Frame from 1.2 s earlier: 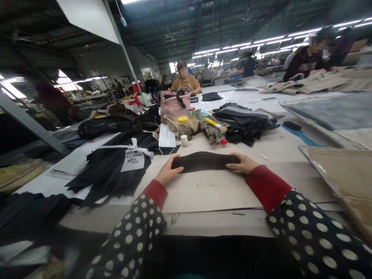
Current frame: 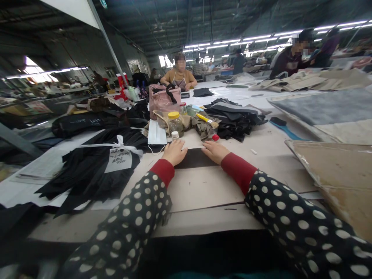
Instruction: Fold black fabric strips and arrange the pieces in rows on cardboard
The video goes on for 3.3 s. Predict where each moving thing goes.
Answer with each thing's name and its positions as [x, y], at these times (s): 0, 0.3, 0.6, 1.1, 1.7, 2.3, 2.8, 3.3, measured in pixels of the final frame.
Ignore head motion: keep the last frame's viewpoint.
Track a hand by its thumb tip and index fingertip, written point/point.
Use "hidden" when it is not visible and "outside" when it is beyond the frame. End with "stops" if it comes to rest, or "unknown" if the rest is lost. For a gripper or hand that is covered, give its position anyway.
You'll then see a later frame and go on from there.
stack of black fabric strips: [195, 158] [196, 160] [198, 168] [202, 182] stops
left hand: [186, 149]/[185, 143] [192, 156]/[192, 151] [195, 173]/[194, 162] [198, 202]/[197, 183] [172, 205]/[170, 199] [165, 203]/[164, 191] [167, 202]/[163, 195] [168, 202]/[165, 189]
right hand: [203, 150]/[202, 145] [200, 156]/[200, 151] [202, 174]/[203, 161] [213, 214]/[211, 191] [240, 204]/[239, 193] [241, 198]/[248, 203] [242, 199]/[252, 204] [243, 199]/[242, 186]

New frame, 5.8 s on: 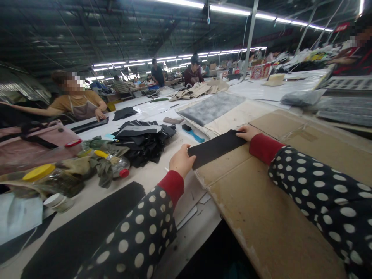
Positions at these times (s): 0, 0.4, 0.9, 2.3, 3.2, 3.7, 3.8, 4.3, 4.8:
black fabric strip: hidden hidden hidden hidden hidden outside outside [168, 212] [239, 160]
left hand: [195, 157]/[191, 147] [195, 158]/[193, 155] [153, 183]/[159, 176] outside outside outside outside [113, 250]/[121, 218] [210, 173]/[211, 169]
right hand: [237, 135]/[237, 133] [236, 135]/[239, 129] [242, 136]/[239, 132] [147, 246]/[153, 233] [145, 252]/[147, 231] [146, 253]/[147, 226] [146, 252]/[143, 220] [214, 191]/[208, 183] unknown

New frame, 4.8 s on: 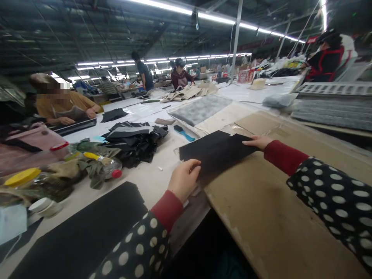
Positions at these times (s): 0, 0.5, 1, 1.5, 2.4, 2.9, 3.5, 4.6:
left hand: [199, 168]/[201, 165] [198, 166]/[198, 166] [199, 169]/[199, 168] [197, 179]/[198, 171] [199, 181]/[200, 174] [189, 164]/[187, 162] [194, 165]/[192, 159] [195, 174]/[196, 171]

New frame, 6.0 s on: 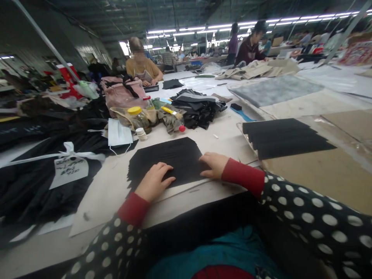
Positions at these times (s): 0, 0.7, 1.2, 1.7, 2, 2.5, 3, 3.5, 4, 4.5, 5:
black fabric strip: [180, 175] [193, 206] [304, 179] [300, 154] [296, 153] [295, 153] [287, 157] [307, 151] stops
black fabric strip: hidden hidden hidden hidden hidden hidden hidden hidden [183, 172] [247, 185] [318, 171]
right hand: [201, 174]/[200, 164] [231, 204]/[223, 204] [357, 164]/[349, 167] [333, 144]/[339, 149] [329, 146]/[334, 150] [329, 147]/[334, 150] [333, 146]/[341, 148] [251, 152]/[249, 149] [199, 176]/[200, 163] [294, 180]/[287, 177] [359, 159]/[364, 165]

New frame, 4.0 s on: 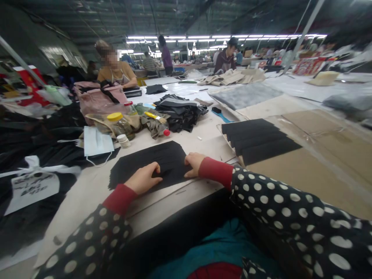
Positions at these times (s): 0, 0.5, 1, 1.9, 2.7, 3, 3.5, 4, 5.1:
black fabric strip: [170, 175] [236, 178] [296, 158] [281, 157] stops
left hand: [163, 177]/[161, 174] [196, 187]/[196, 187] [267, 160]/[267, 157] [255, 158]/[254, 157] [254, 163]/[256, 164] [257, 168]/[257, 168] [256, 168]/[257, 167] [252, 163]/[253, 157] [245, 162]/[245, 155]
right hand: [185, 178]/[185, 165] [261, 170]/[257, 169] [309, 149]/[313, 153] [298, 149]/[306, 152] [298, 149]/[305, 152] [298, 149]/[307, 151] [293, 146]/[298, 146] [286, 141]/[291, 140] [291, 137]/[295, 137]

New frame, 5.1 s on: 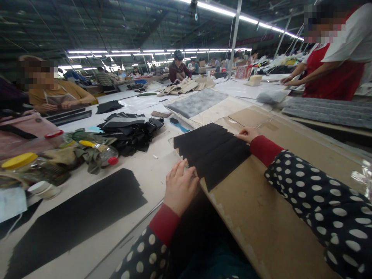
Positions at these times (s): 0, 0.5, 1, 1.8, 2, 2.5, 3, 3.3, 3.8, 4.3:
black fabric strip: hidden hidden hidden hidden hidden [125, 207] [137, 232] [211, 231] [239, 178] [234, 173]
left hand: [196, 178]/[195, 169] [210, 191]/[212, 183] [210, 192]/[212, 184] [209, 191]/[213, 184] [213, 195]/[213, 185] [119, 210]/[123, 199] [131, 230]/[136, 230] [197, 247]/[205, 232] [222, 185]/[223, 178] [217, 178]/[218, 176]
right hand: [236, 136]/[240, 136] [248, 150]/[251, 148] [248, 149]/[250, 147] [249, 156]/[246, 151] [245, 161]/[242, 153] [233, 179]/[224, 170] [208, 249]/[193, 203] [235, 217]/[235, 217] [263, 152]/[266, 155] [257, 151]/[261, 154]

